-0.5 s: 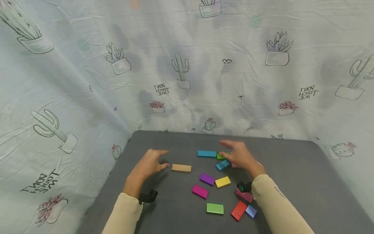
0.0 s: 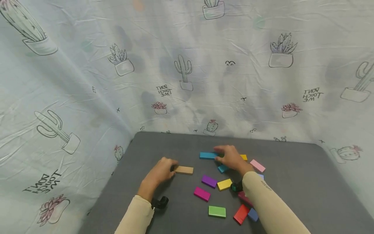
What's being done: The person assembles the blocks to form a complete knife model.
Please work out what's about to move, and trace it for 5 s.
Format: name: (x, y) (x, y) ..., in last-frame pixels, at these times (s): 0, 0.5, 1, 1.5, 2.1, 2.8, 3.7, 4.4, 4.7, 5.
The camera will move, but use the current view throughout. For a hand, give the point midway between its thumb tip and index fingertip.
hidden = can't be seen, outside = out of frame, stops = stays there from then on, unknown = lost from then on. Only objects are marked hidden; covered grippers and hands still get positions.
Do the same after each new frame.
long blue block: (209, 155) (207, 156) (204, 168) (203, 172) stops
right hand: (214, 154) (213, 156) (208, 169) (208, 176) (205, 176) (204, 175) (224, 167) (226, 171) (225, 172) (223, 173)

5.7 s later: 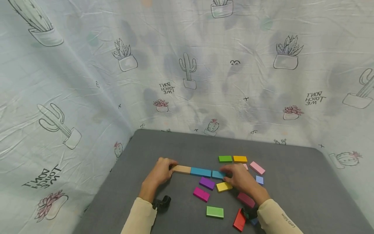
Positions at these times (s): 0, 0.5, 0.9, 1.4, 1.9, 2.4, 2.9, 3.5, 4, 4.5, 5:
light pink block: (244, 166) (244, 166) (244, 166) (240, 167) (240, 167) (240, 168) (238, 174) (234, 177) stops
right hand: (220, 177) (219, 177) (220, 177) (238, 166) (244, 170) (244, 170) (242, 177) (237, 180) (235, 180) (235, 179) (257, 168)

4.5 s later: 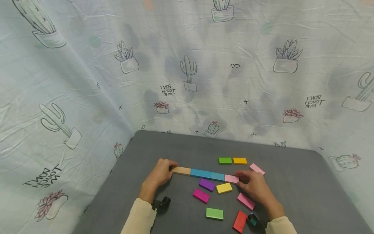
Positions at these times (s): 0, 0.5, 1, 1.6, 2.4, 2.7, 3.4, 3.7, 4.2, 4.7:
light pink block: (257, 169) (256, 169) (257, 169) (257, 169) (247, 179) stops
right hand: (235, 181) (256, 171) (262, 173) (262, 173) (252, 181) (251, 185) (250, 186) (249, 186) (230, 180) (213, 185)

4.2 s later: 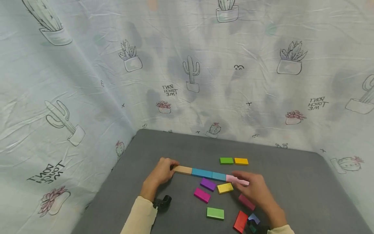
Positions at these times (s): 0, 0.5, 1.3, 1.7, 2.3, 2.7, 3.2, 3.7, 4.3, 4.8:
right hand: (231, 181) (215, 185) (209, 186) (209, 183) (207, 182) (211, 181) (226, 191) (228, 194) (224, 186) (223, 186)

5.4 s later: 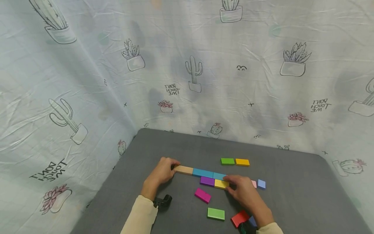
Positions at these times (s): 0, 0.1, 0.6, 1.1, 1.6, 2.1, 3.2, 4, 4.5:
right hand: (223, 187) (223, 187) (223, 187) (223, 186) (209, 196) (203, 201) (204, 193) (206, 191) (237, 195)

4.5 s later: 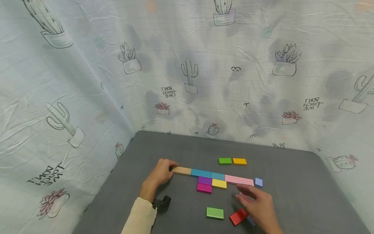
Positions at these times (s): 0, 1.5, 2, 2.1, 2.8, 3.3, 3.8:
rose pink block: (246, 198) (245, 197) (227, 191) (225, 191) (219, 193) stops
right hand: (235, 193) (250, 202) (231, 194) (228, 194) (221, 195) stops

